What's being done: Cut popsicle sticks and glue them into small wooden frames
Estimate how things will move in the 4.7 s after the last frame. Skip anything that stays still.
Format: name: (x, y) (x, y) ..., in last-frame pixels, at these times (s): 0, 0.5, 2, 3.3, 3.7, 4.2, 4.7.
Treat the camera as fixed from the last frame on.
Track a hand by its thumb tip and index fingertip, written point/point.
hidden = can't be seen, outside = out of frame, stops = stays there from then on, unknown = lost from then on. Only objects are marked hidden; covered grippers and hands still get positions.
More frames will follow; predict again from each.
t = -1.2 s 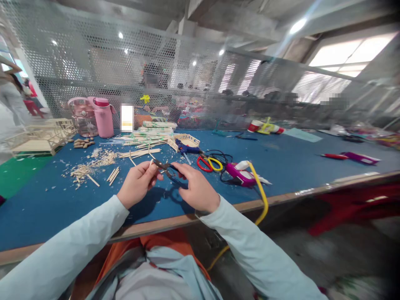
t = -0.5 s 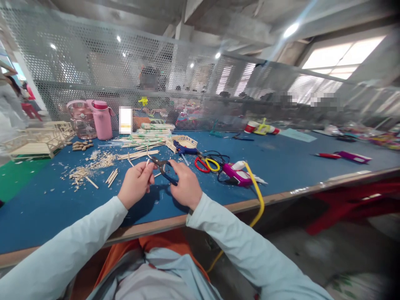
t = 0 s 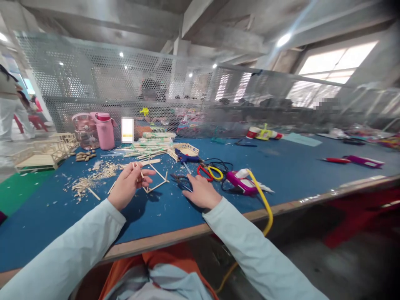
cutting pliers with dark blue handles: (180, 181) hidden (190, 180) (190, 180) (190, 180) (182, 180) (178, 168)
short wooden stick: (141, 173) (154, 183) (156, 181) (155, 183) (154, 183) (155, 182) (165, 200)
left hand: (144, 164)/(143, 168) (160, 179)/(161, 180) (161, 181)/(161, 181) (162, 182)/(161, 181) (161, 183)/(161, 183) (161, 182)/(158, 183) (171, 200)/(170, 206)
right hand: (185, 189)/(188, 175) (150, 195)/(151, 175) (152, 194)/(152, 171) (154, 193)/(154, 176) (154, 196)/(154, 173) (186, 186)/(187, 188) (185, 176)/(187, 182)

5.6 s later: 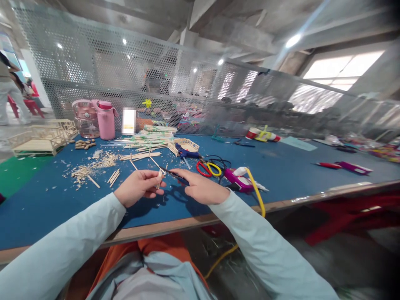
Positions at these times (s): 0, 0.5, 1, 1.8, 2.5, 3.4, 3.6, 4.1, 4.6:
cutting pliers with dark blue handles: (174, 175) (174, 177) (173, 176) (173, 177) (174, 182) (166, 177) (172, 172) (187, 173) (187, 173)
short wooden stick: (160, 180) (161, 182) (161, 180) (161, 179) (163, 182) (160, 179) (162, 178) (143, 162) (142, 165)
left hand: (167, 178)/(164, 179) (168, 179)/(164, 182) (168, 179)/(166, 183) (169, 181)/(162, 188) (170, 184)/(164, 193) (168, 181)/(164, 186) (169, 182)/(165, 187) (149, 160)/(148, 162) (146, 168)/(145, 173)
right hand: (187, 188)/(167, 172) (188, 187)/(167, 171) (189, 187)/(168, 172) (177, 183)/(168, 179) (180, 188)/(172, 190) (175, 185)/(169, 178) (178, 182)/(171, 183) (172, 180)/(180, 164) (143, 170)/(139, 166)

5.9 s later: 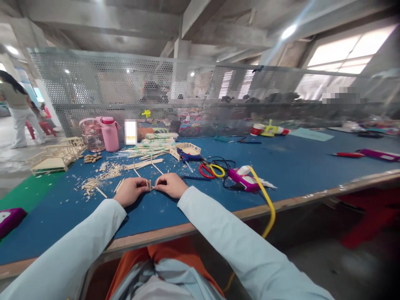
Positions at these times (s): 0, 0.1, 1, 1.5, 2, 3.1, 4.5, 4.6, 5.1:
short wooden stick: (150, 185) (151, 184) (151, 183) (153, 181) (159, 172) (173, 163) (152, 184) stops
left hand: (151, 188)/(152, 188) (151, 186)/(152, 185) (151, 186)/(150, 185) (152, 185)/(150, 184) (144, 177)/(143, 177) (146, 175)/(144, 175) (154, 190)/(151, 187) (154, 190)/(151, 187) (154, 190)/(150, 192)
right hand: (155, 187)/(155, 188) (156, 186)/(155, 187) (152, 186)/(150, 186) (154, 185)/(154, 186) (159, 178)/(159, 180) (170, 173)/(170, 177) (153, 190)/(152, 190) stops

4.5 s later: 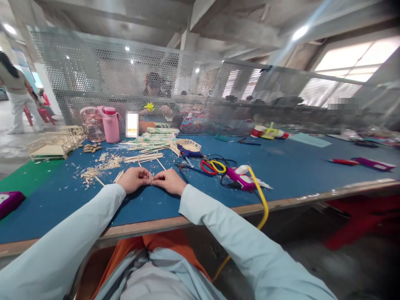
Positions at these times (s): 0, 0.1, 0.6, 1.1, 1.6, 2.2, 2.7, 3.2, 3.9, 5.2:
cutting pliers with dark blue handles: (182, 168) (182, 168) (182, 168) (182, 168) (182, 168) (182, 168) (182, 168) (182, 168) (187, 169) (175, 161)
short wooden stick: (151, 178) (152, 178) (152, 178) (151, 179) (151, 178) (151, 178) (151, 178) (155, 171) (151, 155) (157, 157)
partly built wooden stick frame: (152, 171) (152, 170) (153, 170) (153, 170) (153, 170) (153, 169) (155, 170) (160, 169) stops
left hand: (153, 183)/(150, 180) (153, 183)/(151, 180) (153, 183)/(149, 185) (151, 183)/(147, 187) (151, 184)/(149, 185) (151, 184)/(148, 187) (146, 171)/(144, 176) (150, 163)/(146, 174) (156, 152)/(158, 162) (161, 157)/(163, 164)
right hand: (152, 183)/(151, 183) (152, 183)/(151, 183) (152, 184)/(151, 184) (151, 184)/(151, 184) (152, 184)/(152, 185) (152, 184)/(151, 185) (151, 184)/(151, 185) (153, 179)/(154, 182) (184, 180)/(188, 180) (188, 184)/(172, 157)

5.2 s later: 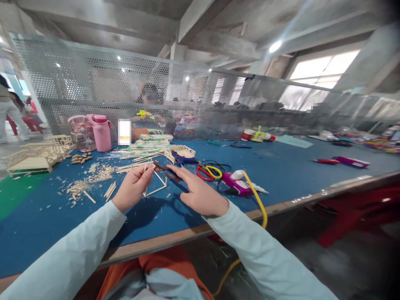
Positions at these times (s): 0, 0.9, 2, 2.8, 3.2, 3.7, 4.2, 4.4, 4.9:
cutting pliers with dark blue handles: (169, 172) (166, 172) (166, 172) (165, 172) (166, 172) (166, 174) (171, 179) (169, 179) (183, 181)
left hand: (155, 167)/(157, 174) (155, 169)/(148, 183) (155, 172)/(151, 185) (155, 170)/(150, 183) (154, 172)/(150, 184) (156, 173)/(153, 184) (158, 172)/(157, 182) (158, 171)/(156, 182) (156, 170)/(159, 173)
right hand: (184, 194)/(166, 165) (183, 194)/(165, 163) (183, 194)/(166, 164) (181, 194)/(164, 161) (182, 194)/(164, 161) (181, 193)/(165, 164) (182, 194)/(160, 174) (179, 196)/(156, 178) (184, 191)/(187, 180)

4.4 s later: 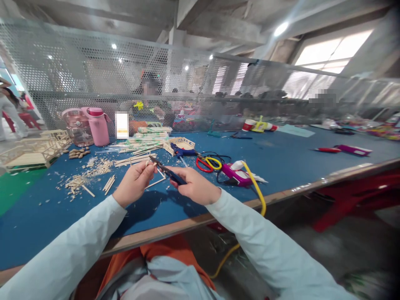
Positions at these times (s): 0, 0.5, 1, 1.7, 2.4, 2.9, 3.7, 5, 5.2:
cutting pliers with dark blue handles: (165, 170) (181, 173) stops
red and yellow scissors: (206, 163) (206, 163) (201, 161) (173, 187) (165, 182) (169, 182) (170, 184) (167, 171) (167, 170)
short wooden stick: (151, 165) (148, 162) (152, 166) (153, 166) (156, 169) (157, 169) (158, 171) (146, 167) (146, 167)
left hand: (156, 163)/(155, 174) (154, 162)/(157, 165) (158, 165)/(160, 170) (156, 164)/(164, 170) (159, 166)/(163, 177) (159, 168)/(163, 176) (162, 171)/(165, 179) (158, 166)/(154, 176) (157, 165)/(155, 175)
right hand: (178, 188)/(155, 170) (183, 183)/(186, 172) (205, 163)/(204, 162) (169, 193)/(166, 187) (175, 190)/(157, 180) (178, 193)/(160, 181) (164, 185)/(165, 193) (155, 185)/(168, 166) (154, 184)/(167, 165)

